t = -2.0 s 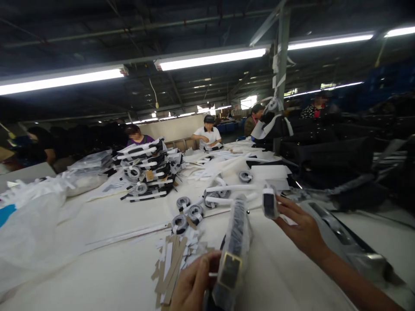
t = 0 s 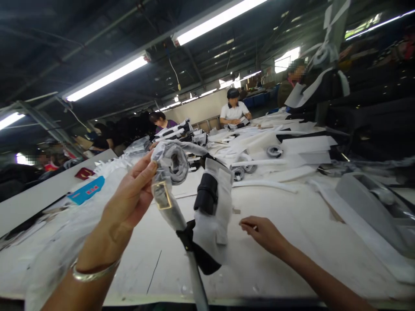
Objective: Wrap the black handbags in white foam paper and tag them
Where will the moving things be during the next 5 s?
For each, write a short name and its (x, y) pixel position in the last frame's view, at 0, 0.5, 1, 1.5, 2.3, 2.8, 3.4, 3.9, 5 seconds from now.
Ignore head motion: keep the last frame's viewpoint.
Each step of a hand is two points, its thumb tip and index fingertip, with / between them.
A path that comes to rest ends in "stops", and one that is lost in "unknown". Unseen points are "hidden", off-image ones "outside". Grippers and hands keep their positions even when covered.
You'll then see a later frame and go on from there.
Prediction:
black handbag with buckled strap in white foam wrap: (198, 212) (140, 244) (194, 227) (269, 228) (279, 232) (281, 232) (273, 239) (281, 233) (295, 239)
brown and white cardboard strip: hidden (205, 209) (246, 191) (285, 204) (291, 199) (291, 196) (276, 194) (280, 195) (274, 197)
left hand: (163, 162)/(163, 148) (125, 199)/(121, 184) (178, 183)/(176, 167) (259, 184)/(251, 168) (285, 191)/(273, 172) (277, 194)/(276, 173) (277, 192)/(254, 173) (276, 199)/(276, 188) (273, 214)/(267, 186)
right hand: (241, 222)/(238, 226) (205, 212)/(205, 208) (247, 196)/(245, 200) (303, 223)/(293, 225) (282, 202)/(280, 209) (291, 189)/(282, 202) (303, 187)/(281, 199) (283, 196)/(271, 196) (279, 201)/(272, 210)

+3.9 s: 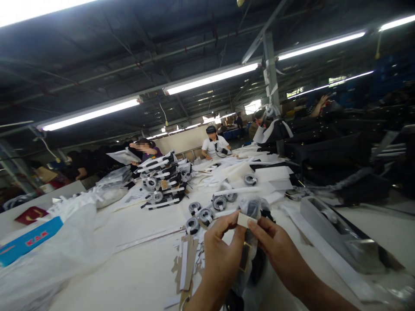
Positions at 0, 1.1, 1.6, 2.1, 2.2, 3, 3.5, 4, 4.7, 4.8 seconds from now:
black handbag with buckled strap in white foam wrap: (250, 259) (259, 263) (252, 265) (254, 259) (254, 259) (250, 257) (250, 268) (252, 267) (255, 269) (251, 272)
brown and white cardboard strip: (246, 221) (243, 224) (245, 223) (240, 223) (240, 223) (238, 220) (247, 223) (248, 227) stops
piece of clear tape: hidden hidden hidden hidden hidden (379, 269) (251, 225) (251, 228) hidden hidden
left hand: (243, 226)/(243, 215) (243, 240)/(237, 214) (251, 228)/(247, 218) (245, 222)/(233, 213) (245, 222)/(233, 213) (242, 220)/(232, 211) (250, 230)/(243, 217) (251, 230)/(245, 219) (253, 234)/(249, 224) (252, 237)/(249, 223)
right hand: (248, 222)/(241, 223) (244, 226)/(242, 236) (248, 227)/(246, 228) (343, 222)/(351, 230) (341, 222)/(348, 232) (369, 261)/(369, 270) (250, 229)/(256, 241) (249, 227)/(263, 243) (250, 221)/(265, 195) (248, 219)/(262, 195)

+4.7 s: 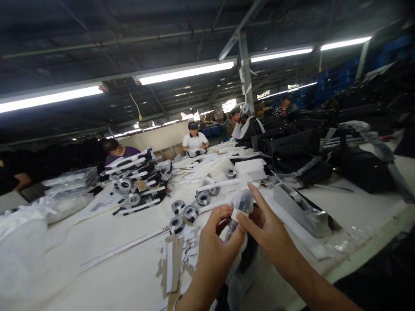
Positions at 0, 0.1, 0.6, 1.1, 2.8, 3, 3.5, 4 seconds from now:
black handbag with buckled strap in white foam wrap: (243, 255) (236, 259) (218, 259) (227, 238) (236, 234) stops
brown and white cardboard strip: (239, 216) (237, 216) (224, 212) (222, 195) (224, 201) stops
hang tag with string: hidden hidden hidden hidden (170, 269) (173, 256) (191, 245) (210, 228)
left hand: (242, 221)/(237, 213) (241, 224)/(237, 212) (222, 221)/(220, 210) (226, 281)/(208, 245) (166, 245)/(166, 252) (163, 227)/(164, 235) (185, 199)/(186, 206) (193, 196)/(196, 202)
right hand: (239, 210)/(249, 184) (237, 208)/(246, 184) (221, 209)/(232, 181) (217, 192)/(227, 170) (236, 266)/(226, 252) (215, 247)/(204, 240) (202, 224)/(192, 228) (218, 233)/(210, 207)

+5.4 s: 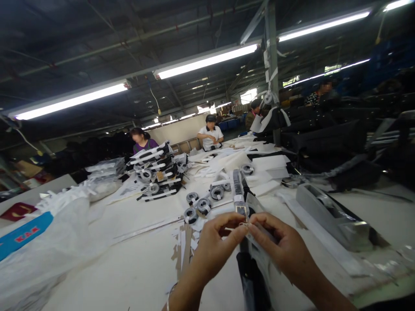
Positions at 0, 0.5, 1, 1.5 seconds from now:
hang tag with string: (252, 238) (252, 235) (253, 240) (273, 242)
left hand: (244, 223)/(245, 218) (237, 217)/(241, 229) (248, 207)/(253, 220) (231, 219)/(233, 223)
right hand: (249, 226)/(248, 229) (257, 231)/(252, 209) (252, 248)/(248, 211) (271, 235)/(272, 247)

